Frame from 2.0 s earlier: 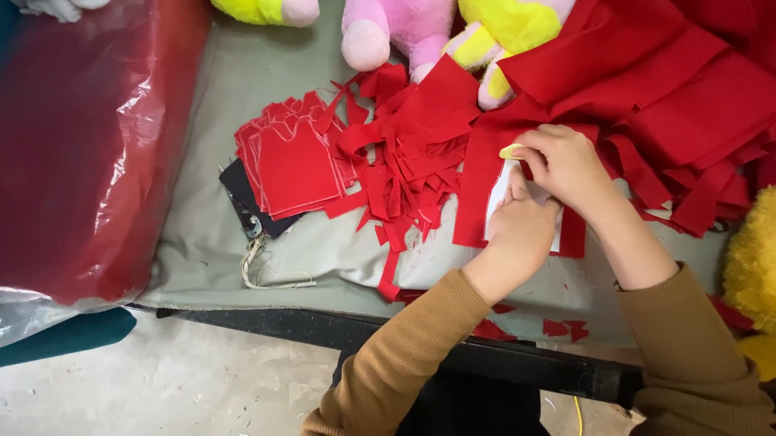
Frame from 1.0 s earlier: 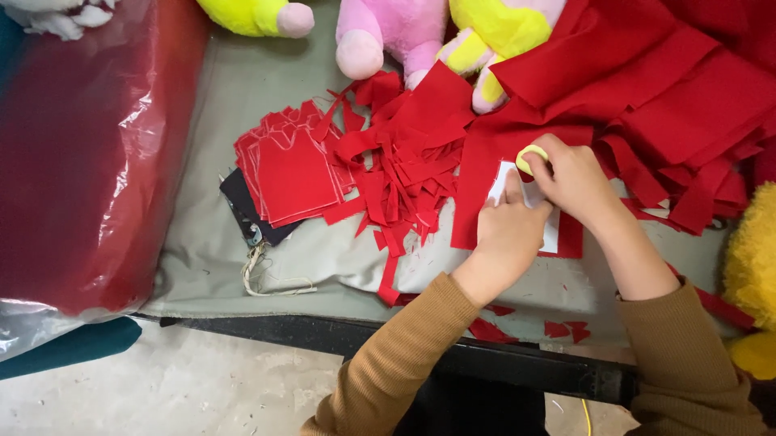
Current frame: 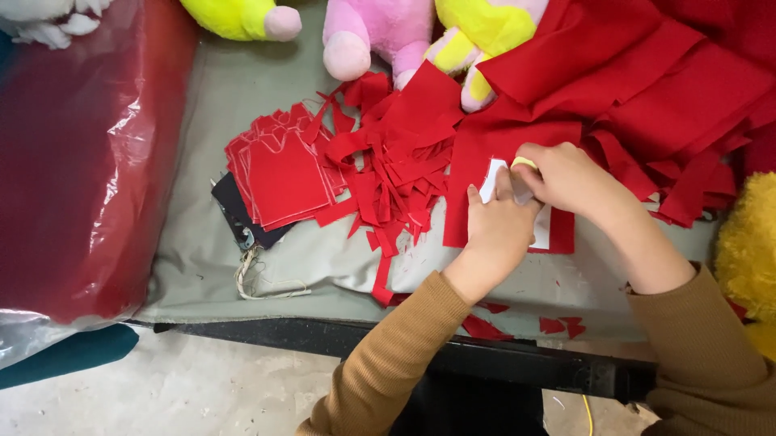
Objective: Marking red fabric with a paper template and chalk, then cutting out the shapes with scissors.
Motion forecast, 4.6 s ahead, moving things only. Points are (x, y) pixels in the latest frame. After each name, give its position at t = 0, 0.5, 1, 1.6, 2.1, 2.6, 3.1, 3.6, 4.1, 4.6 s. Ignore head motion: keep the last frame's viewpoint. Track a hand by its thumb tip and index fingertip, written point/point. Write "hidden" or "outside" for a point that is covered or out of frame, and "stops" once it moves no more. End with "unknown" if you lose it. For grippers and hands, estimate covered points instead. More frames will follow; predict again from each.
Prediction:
yellow tailor's chalk: (524, 163) (538, 162) (533, 163) (520, 174) (528, 165) (552, 152) (541, 156) (550, 156) (648, 151) (631, 169)
white paper template: (512, 202) (518, 197) (517, 198) (518, 197) (518, 196) (519, 196) (519, 197) (518, 196) (518, 197) (462, 169)
left hand: (533, 238)/(543, 197) (524, 234)/(535, 203) (526, 236)/(536, 200) (529, 239)/(539, 203) (530, 240)/(538, 203) (531, 238)/(532, 201) (522, 237)/(534, 202) (532, 240)/(532, 201) (532, 241)/(532, 201) (466, 195)/(445, 130)
right hand: (519, 169)/(528, 174) (567, 159)/(541, 158) (569, 161)/(538, 159) (533, 170)/(532, 178) (541, 164)/(536, 165) (570, 150)/(560, 152) (556, 155)/(547, 159) (568, 155)/(559, 163) (654, 155)/(659, 137) (637, 182)/(638, 183)

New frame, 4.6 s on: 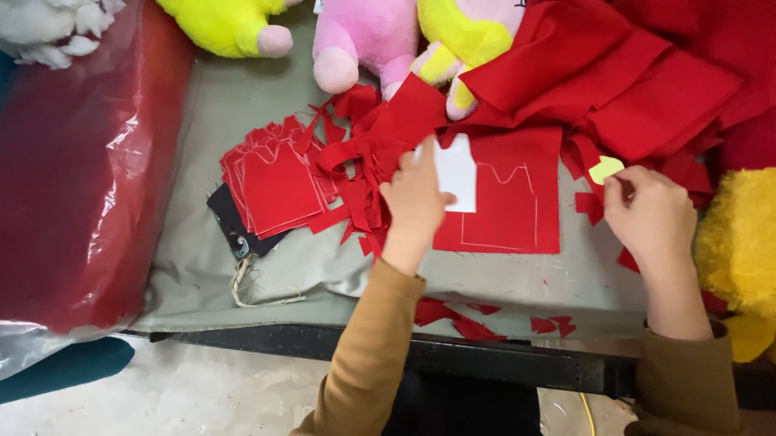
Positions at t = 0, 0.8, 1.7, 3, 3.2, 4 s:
white paper template: (449, 176) (396, 149) (372, 156) stops
red fabric piece with chalk outline: (504, 170) (504, 170) (501, 171) (508, 161) (504, 135) (497, 139)
black thread snip scissors: hidden (632, 202) (622, 214) (620, 162) (571, 188) (576, 194)
left hand: (452, 200)/(430, 139) (377, 135)/(370, 134) (464, 215)/(423, 201) (487, 177)/(494, 165) (463, 149)/(462, 126) (492, 145)/(470, 143)
right hand: (614, 183)/(615, 183) (629, 203)/(639, 195) (624, 224)/(624, 206) (627, 175)/(596, 181) (575, 208)/(555, 218) (548, 197)/(558, 200)

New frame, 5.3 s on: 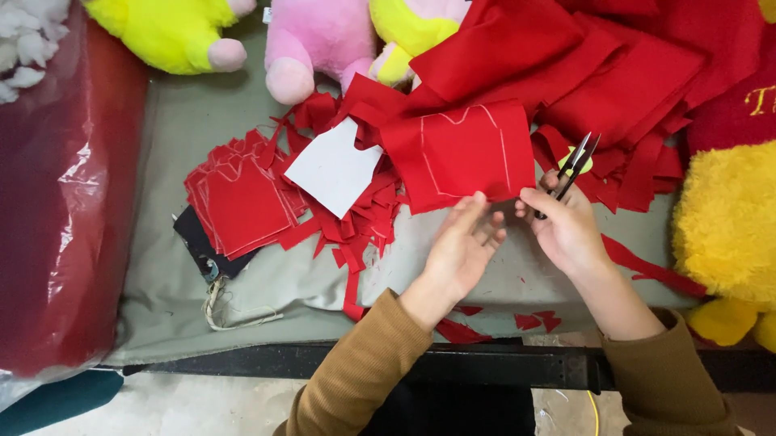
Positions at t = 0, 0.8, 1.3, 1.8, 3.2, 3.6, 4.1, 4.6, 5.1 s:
red fabric piece with chalk outline: (463, 138) (451, 126) (455, 133) (456, 138) stops
black thread snip scissors: (567, 176) (494, 222) (504, 213) (505, 208) (503, 202) (502, 201) (503, 201) (507, 199) (508, 197)
left hand: (482, 195)/(480, 202) (465, 165)/(458, 178) (477, 179)/(465, 190) (493, 185)/(491, 198) (495, 183)/(491, 194) (496, 181)/(491, 195) (499, 181)/(491, 200) (508, 185)/(494, 209) (502, 187)/(488, 205)
right hand: (522, 191)/(547, 184) (498, 219)/(481, 238) (505, 212)/(490, 228) (506, 206)/(491, 222) (504, 202)/(495, 218) (503, 203)/(495, 219) (505, 202)/(498, 220) (507, 196)/(499, 214) (510, 195)/(503, 214)

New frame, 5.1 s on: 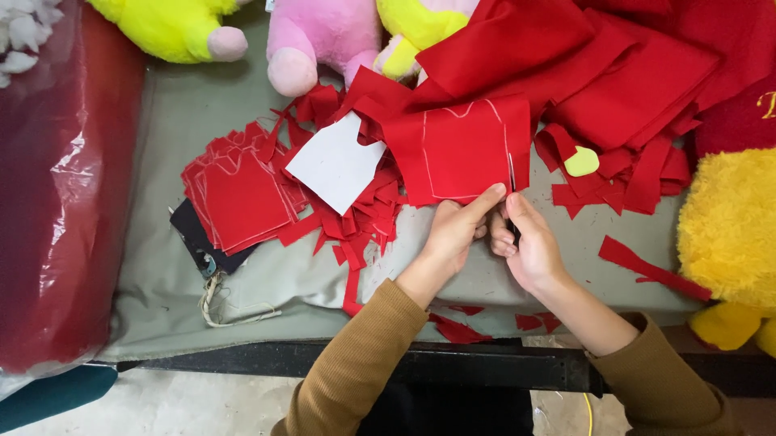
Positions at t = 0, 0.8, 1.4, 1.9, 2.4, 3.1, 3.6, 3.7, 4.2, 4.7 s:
black thread snip scissors: (513, 197) (511, 187) (511, 185) (513, 185) stops
left hand: (508, 188)/(493, 205) (502, 192)/(495, 203) (500, 193)/(495, 204) (503, 197)/(495, 209) (506, 195)/(497, 210) (514, 194)/(502, 212) stops
right hand: (515, 195)/(507, 214) (514, 185)/(504, 206) (522, 177)/(511, 227) (525, 175)/(514, 223) (522, 178)/(508, 216) (525, 174)/(513, 216) stops

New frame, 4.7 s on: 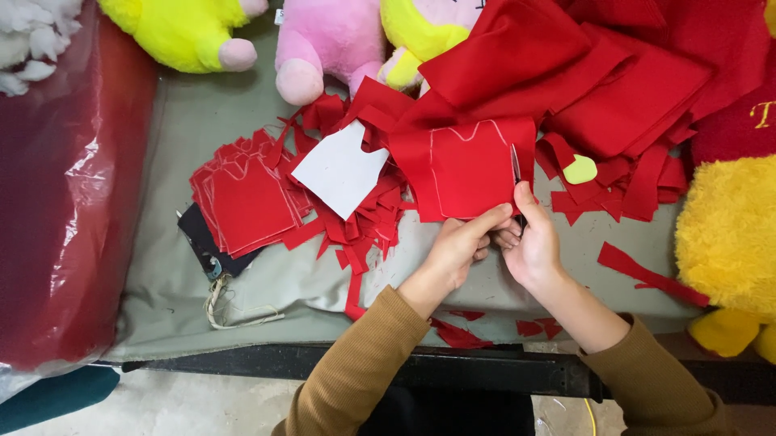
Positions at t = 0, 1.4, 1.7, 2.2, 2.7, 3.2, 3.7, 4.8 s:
red fabric piece with chalk outline: (470, 153) (486, 140) (498, 154) (512, 152) (508, 162) (504, 150) (481, 128) (492, 144)
black thread snip scissors: (517, 187) (541, 170) (562, 170) (584, 164) (579, 178) (593, 184) (628, 159) (588, 162)
left hand: (516, 204)/(506, 221) (434, 165)/(420, 172) (453, 194)/(437, 197) (463, 190)/(476, 181) (423, 146)/(451, 138) (404, 143)/(453, 136) (436, 156)/(429, 139) (450, 151)/(464, 149)
right hand: (524, 178)/(519, 217) (502, 179)/(527, 175) (538, 189)/(545, 174) (571, 202)/(584, 189) (580, 216)/(591, 208) (589, 211)/(593, 206) (613, 175)/(606, 183) (534, 178)/(563, 134)

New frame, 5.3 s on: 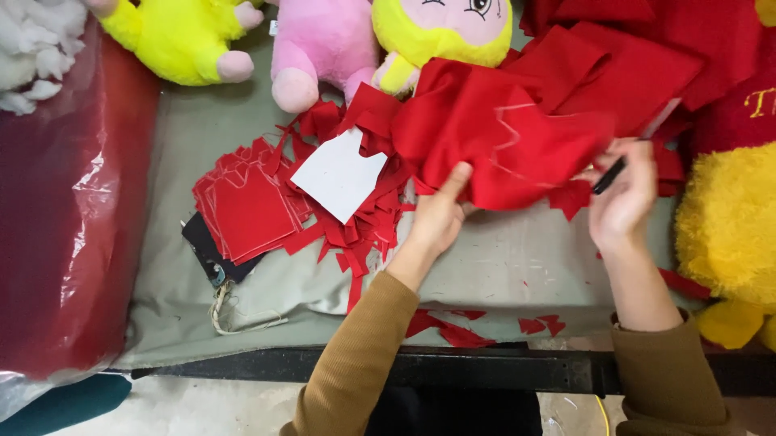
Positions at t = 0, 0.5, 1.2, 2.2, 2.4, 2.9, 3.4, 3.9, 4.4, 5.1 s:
red fabric piece with chalk outline: (495, 139) (476, 129) (481, 126) (475, 140) (468, 164) (471, 164) (468, 153) (462, 143) (455, 135) (461, 142)
black thread snip scissors: (621, 160) (491, 211) (553, 171) (595, 170) (603, 167) (610, 161) (568, 180) (514, 230) (500, 213) (505, 198)
left hand: (465, 166)/(449, 147) (464, 127)/(455, 147) (471, 158)/(453, 152) (460, 164)/(447, 152) (446, 185)/(440, 193) (404, 140)/(452, 153) (467, 183)/(456, 168) (481, 170)/(459, 158) (483, 152)/(437, 145) (496, 181)/(460, 162)
right hand: (634, 149)/(619, 153) (501, 207)/(467, 214) (565, 163)/(533, 167) (572, 176)/(573, 178) (563, 176)/(573, 158) (555, 166)/(583, 172) (566, 182)/(553, 185) (512, 232)/(494, 245) (496, 207)/(493, 230) (496, 192)/(483, 206)

